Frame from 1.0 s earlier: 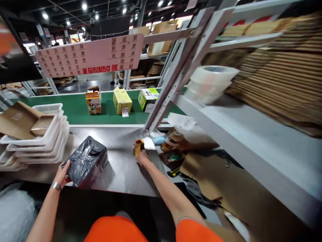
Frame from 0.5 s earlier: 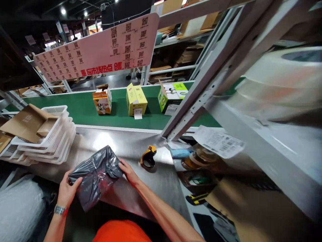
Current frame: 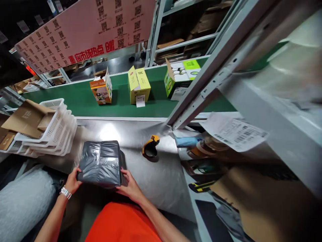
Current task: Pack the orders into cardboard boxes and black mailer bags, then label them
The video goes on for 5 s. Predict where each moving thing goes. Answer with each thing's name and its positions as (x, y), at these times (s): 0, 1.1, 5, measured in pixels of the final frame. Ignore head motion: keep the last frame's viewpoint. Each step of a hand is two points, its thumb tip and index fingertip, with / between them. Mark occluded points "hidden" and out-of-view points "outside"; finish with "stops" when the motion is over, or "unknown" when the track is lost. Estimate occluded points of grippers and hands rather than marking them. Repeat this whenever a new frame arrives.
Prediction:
white shipping label: (234, 132) hidden (99, 156)
left hand: (85, 181)/(81, 173) (108, 169)/(110, 164) (100, 170)/(101, 155)

